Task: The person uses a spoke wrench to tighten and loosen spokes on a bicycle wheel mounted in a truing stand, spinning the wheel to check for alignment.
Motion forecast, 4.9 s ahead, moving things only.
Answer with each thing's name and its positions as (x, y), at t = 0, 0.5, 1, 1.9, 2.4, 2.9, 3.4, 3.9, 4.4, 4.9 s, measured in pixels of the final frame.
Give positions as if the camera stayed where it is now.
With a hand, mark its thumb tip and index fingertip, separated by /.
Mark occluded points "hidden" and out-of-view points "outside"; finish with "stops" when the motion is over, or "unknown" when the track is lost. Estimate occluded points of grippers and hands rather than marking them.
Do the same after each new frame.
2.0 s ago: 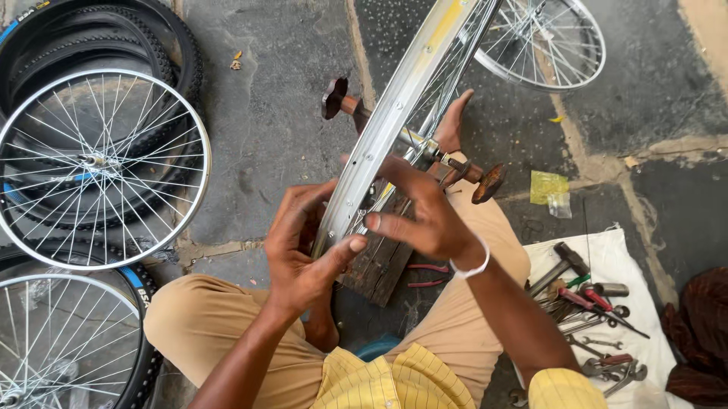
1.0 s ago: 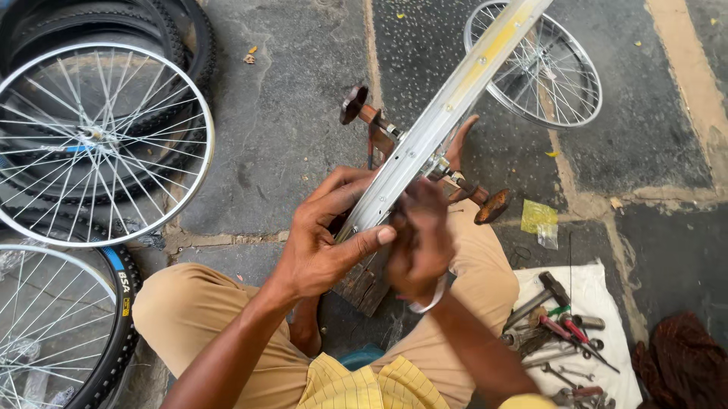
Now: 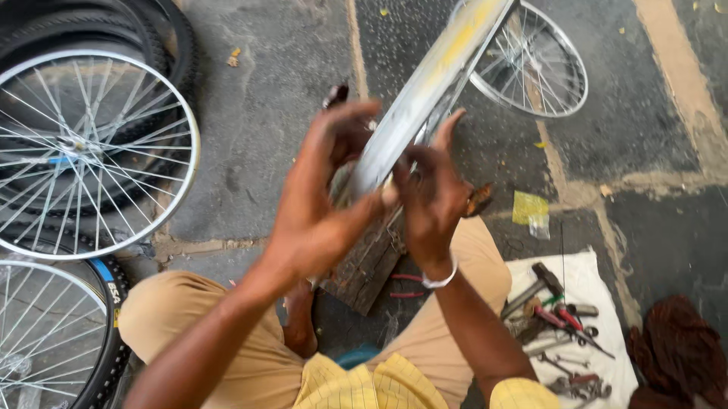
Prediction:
silver spoked bicycle wheel: (419, 114) (384, 145) (383, 150) (393, 148) (392, 149) (379, 140) (375, 138) (378, 147) (372, 140) (392, 127)
small round metal spoke wrench: (412, 169) (400, 251) (391, 258) (349, 257) (319, 273) (319, 281) (314, 274) (319, 278) (350, 234) (362, 205)
left hand: (396, 190)/(372, 107) (231, 196)/(247, 203) (321, 211)/(317, 211) (326, 217)/(326, 214) (326, 216)/(324, 217) (326, 219)/(319, 218) (328, 221)/(319, 220) (327, 218)/(317, 221) (293, 125)/(305, 137) (347, 241)/(326, 206)
right hand: (400, 162)/(407, 148) (398, 256)/(399, 256) (387, 258)/(389, 260) (347, 261)/(347, 263) (311, 272)/(325, 274) (297, 278)/(323, 286) (295, 266)/(319, 274) (312, 272)/(323, 273) (349, 249)/(356, 229) (353, 226)/(332, 191)

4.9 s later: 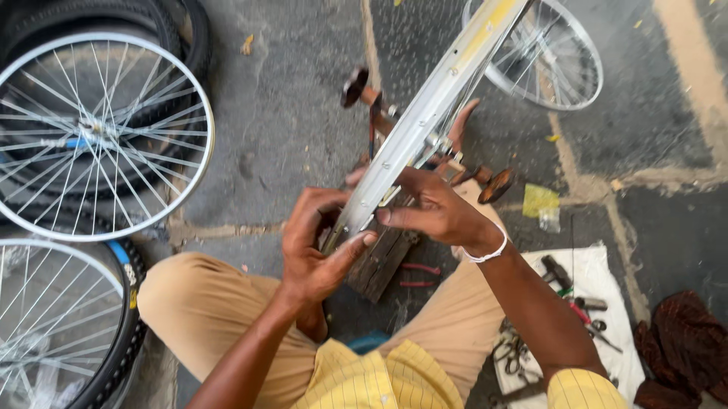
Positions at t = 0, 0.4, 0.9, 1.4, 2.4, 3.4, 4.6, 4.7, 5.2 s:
silver spoked bicycle wheel: (423, 119) (432, 115) (448, 104) (448, 107) (452, 135) (448, 105) (455, 121) (453, 127) (416, 141)
small round metal spoke wrench: (388, 198) (385, 212) (412, 194) (400, 206) (396, 192) (419, 187) (429, 182) (428, 184) (450, 196)
left hand: (372, 234)/(352, 197) (377, 232)/(360, 182) (395, 230)/(371, 182) (393, 226)/(363, 178) (386, 220)/(369, 177) (403, 219)/(382, 179) (408, 215)/(391, 170) (414, 212)/(395, 160) (326, 225)/(342, 207)
right hand: (379, 219)/(358, 182) (362, 215)/(390, 183) (402, 203)/(383, 155) (369, 206)/(398, 174) (396, 212)/(385, 163) (413, 190)/(391, 161) (396, 181)/(404, 147) (391, 183)/(414, 150) (453, 203)/(451, 200)

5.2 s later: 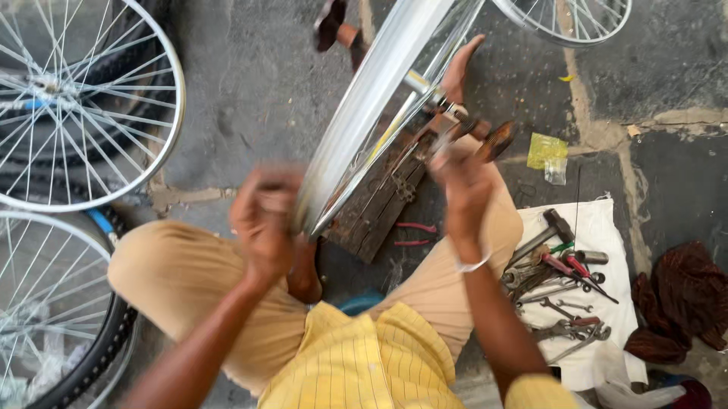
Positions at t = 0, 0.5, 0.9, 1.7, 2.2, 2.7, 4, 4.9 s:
silver spoked bicycle wheel: (392, 85) (373, 87) (375, 87) (373, 82) (375, 83) (375, 77) (423, 67) (448, 76)
small round metal spoke wrench: (441, 148) (363, 180) (363, 181) (362, 185) (363, 185) (359, 181) (389, 132) (410, 136)
left hand: (297, 193)/(316, 171) (263, 213)/(273, 215) (297, 228)/(292, 216) (294, 204)/(273, 179) (322, 193)/(304, 182) (305, 234)/(286, 213) (373, 173)/(349, 117) (398, 160)/(362, 98)
right hand: (444, 155)/(442, 152) (359, 189)/(360, 181) (359, 189)/(360, 181) (360, 193)/(362, 185) (359, 192)/(361, 184) (355, 191)/(358, 181) (360, 146)/(370, 115) (376, 130)/(390, 87)

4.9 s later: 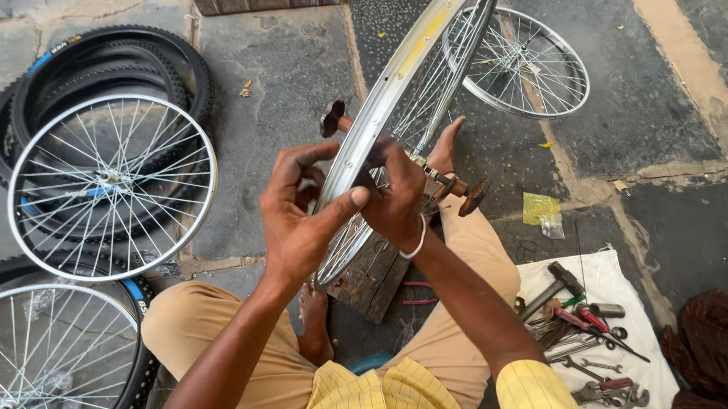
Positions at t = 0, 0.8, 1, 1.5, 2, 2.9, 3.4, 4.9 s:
silver spoked bicycle wheel: (400, 131) (373, 150) (367, 149) (363, 155) (364, 153) (379, 140) (387, 142) (392, 129)
small round metal spoke wrench: (378, 176) (367, 239) (362, 236) (361, 235) (361, 236) (345, 202) (354, 194) (370, 189)
left hand: (366, 193)/(338, 149) (249, 241)/(262, 239) (284, 262)/(290, 261) (317, 274)/(315, 264) (327, 268)/(316, 257) (331, 232)/(311, 201) (343, 231)/(320, 187) (358, 225)/(332, 196)
right hand: (350, 172)/(360, 141) (364, 247)/(366, 239) (360, 244)/(362, 236) (359, 243)/(361, 235) (359, 244)/(361, 235) (339, 209)/(343, 184) (343, 203)/(341, 176) (366, 202)/(321, 189)

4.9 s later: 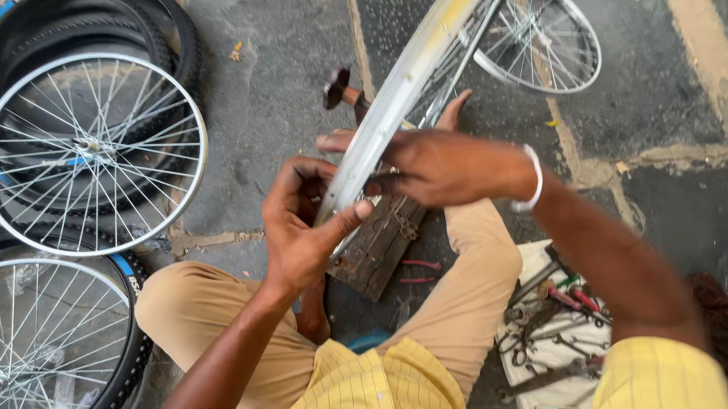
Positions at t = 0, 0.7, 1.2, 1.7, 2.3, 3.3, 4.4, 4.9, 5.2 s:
silver spoked bicycle wheel: (407, 108) (407, 107) (418, 108) (395, 127) (367, 140) (362, 148) (402, 129) (402, 121) (403, 120)
small round metal spoke wrench: (381, 173) (377, 169) (384, 182) (403, 163) (366, 220) (366, 220) (369, 203) (370, 188) (370, 186)
left hand: (368, 210)/(340, 179) (359, 207)/(332, 160) (371, 209)/(345, 160) (387, 174)/(357, 99) (243, 224)/(258, 223) (332, 253)/(321, 240) (351, 226)/(326, 184) (362, 210)/(346, 173) (361, 206)/(332, 162)
right hand: (376, 187)/(329, 171) (367, 173)/(363, 153) (354, 182)/(373, 152) (394, 156)/(398, 137) (363, 226)/(365, 217) (364, 228)/(367, 220) (338, 203)/(344, 171) (366, 193)/(365, 158) (341, 184)/(364, 170)

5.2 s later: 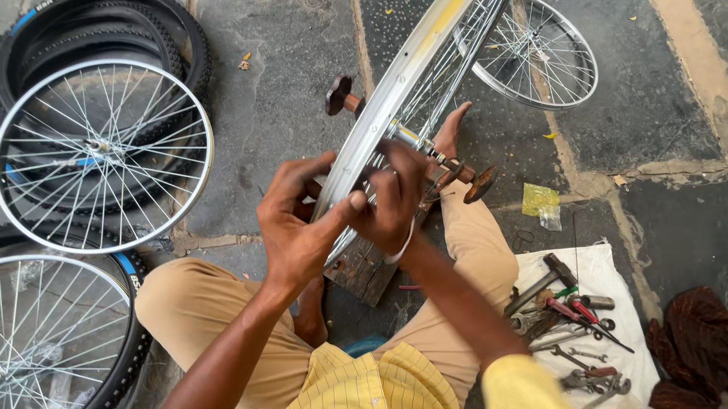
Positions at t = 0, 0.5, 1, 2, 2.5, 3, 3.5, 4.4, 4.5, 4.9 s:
silver spoked bicycle wheel: (407, 119) (413, 125) (414, 119) (393, 130) (391, 134) (387, 132) (388, 131) (386, 127) stops
small round metal spoke wrench: (373, 182) (387, 175) (375, 205) (364, 231) stops
left hand: (363, 201)/(336, 158) (374, 198)/(353, 168) (402, 156)/(372, 76) (253, 228)/(268, 225) (285, 261)/(288, 258) (319, 272)/(312, 256) (328, 263)/(321, 251) (343, 211)/(319, 181) (322, 244)/(308, 228) (328, 260)/(319, 248)
right hand: (344, 179)/(368, 166) (363, 182)/(355, 140) (404, 119)/(399, 107) (362, 237)/(365, 229) stops

